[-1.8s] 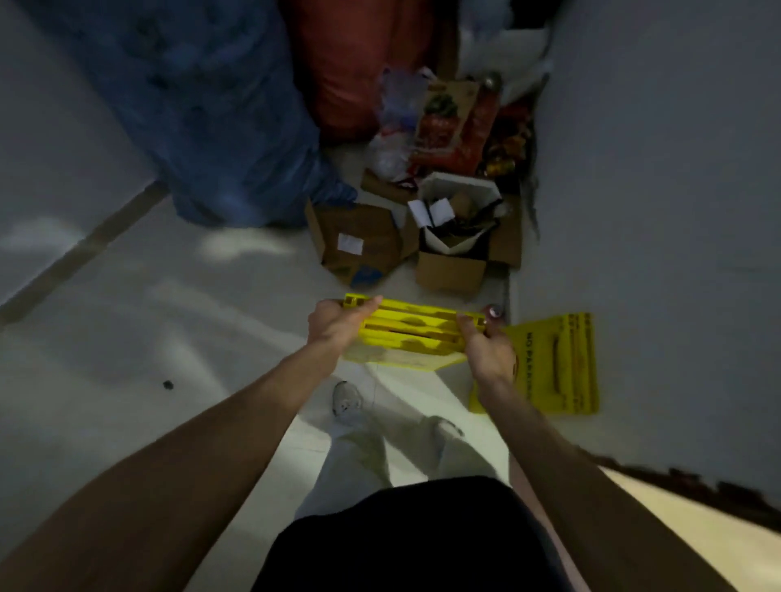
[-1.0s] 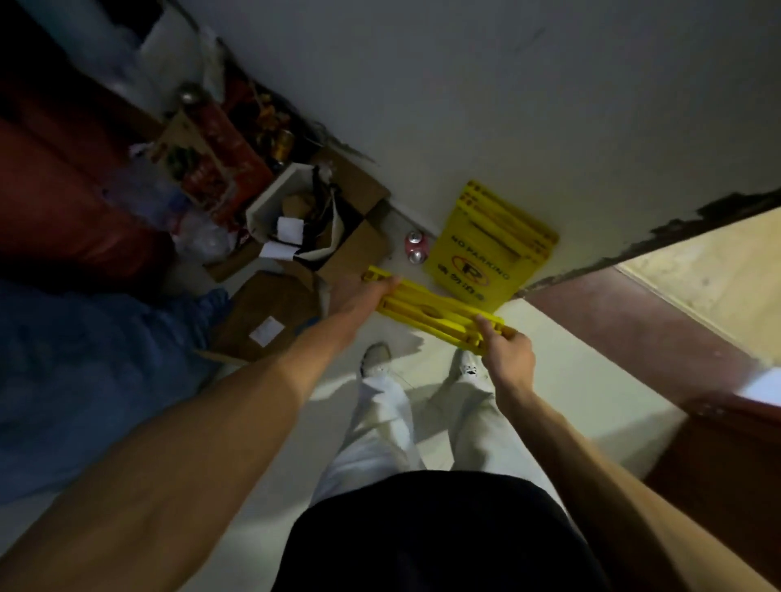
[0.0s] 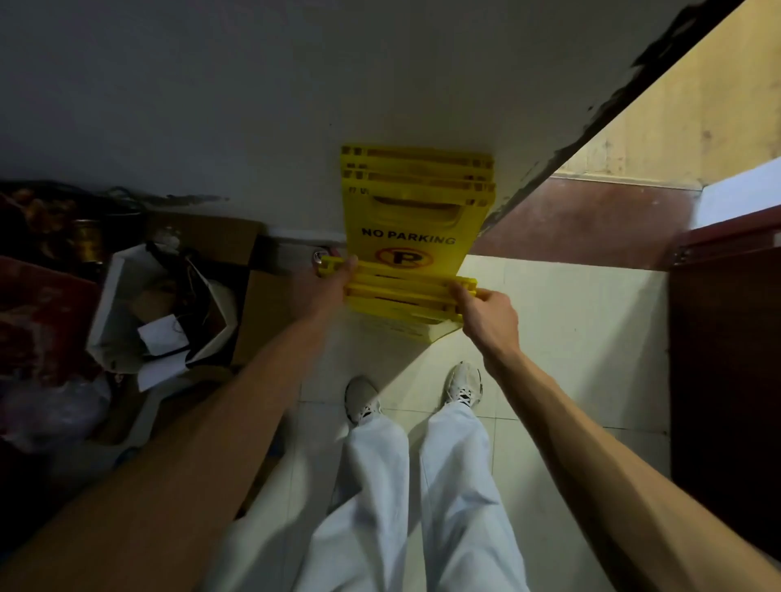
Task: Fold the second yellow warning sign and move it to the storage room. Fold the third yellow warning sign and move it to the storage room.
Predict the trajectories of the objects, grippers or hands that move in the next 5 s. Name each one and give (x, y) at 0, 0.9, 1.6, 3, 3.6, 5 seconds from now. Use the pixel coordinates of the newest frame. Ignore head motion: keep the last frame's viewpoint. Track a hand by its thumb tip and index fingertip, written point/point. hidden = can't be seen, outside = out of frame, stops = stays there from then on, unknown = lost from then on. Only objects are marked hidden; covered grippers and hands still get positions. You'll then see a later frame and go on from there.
folded yellow wet floor signs: (403, 299) (410, 250) (417, 258) hidden hidden hidden
left hand: (356, 256)/(344, 273) (364, 183)/(360, 214) (364, 171)/(361, 211) unknown
right hand: (455, 280)/(448, 305) (473, 203)/(464, 226) (540, 180)/(519, 213) outside outside outside

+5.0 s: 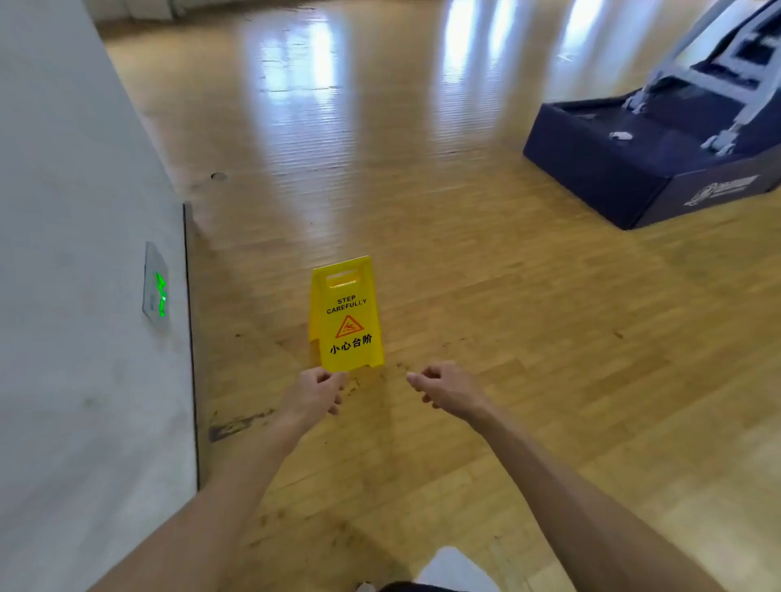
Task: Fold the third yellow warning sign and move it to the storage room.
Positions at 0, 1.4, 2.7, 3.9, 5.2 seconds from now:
yellow step carefully sign: (347, 316) (348, 315) (326, 312) outside outside
left hand: (346, 376)/(345, 394) (313, 236)/(310, 246) (306, 242)/(308, 247) outside unknown
right hand: (407, 375)/(419, 394) (351, 235)/(359, 242) (334, 228)/(348, 239) (272, 525)/(303, 488) unknown

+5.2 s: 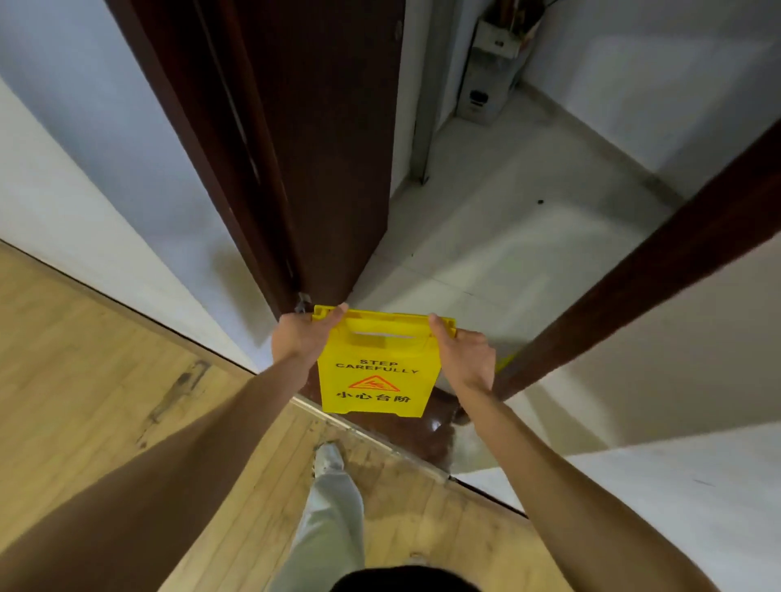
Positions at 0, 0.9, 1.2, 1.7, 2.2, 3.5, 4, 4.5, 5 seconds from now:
yellow step carefully sign: (379, 365) (456, 185) (510, 146) (560, 120) (630, 166) (679, 243) (620, 289) (614, 314) (613, 323)
left hand: (343, 295)/(324, 334) (465, 132)/(447, 151) (524, 102)/(503, 120) (581, 91)/(557, 95) (679, 145)/(650, 154) (726, 256)/(713, 257) (652, 306)/(650, 296) (653, 338)/(644, 331) (650, 347)/(637, 352)
right hand: (432, 308)/(435, 349) (516, 177)/(501, 206) (568, 146)/(550, 165) (611, 126)/(588, 137) (671, 185)/(639, 207) (653, 246)/(633, 244) (589, 283)/(587, 275) (585, 317)/(581, 307) (582, 323)/(575, 316)

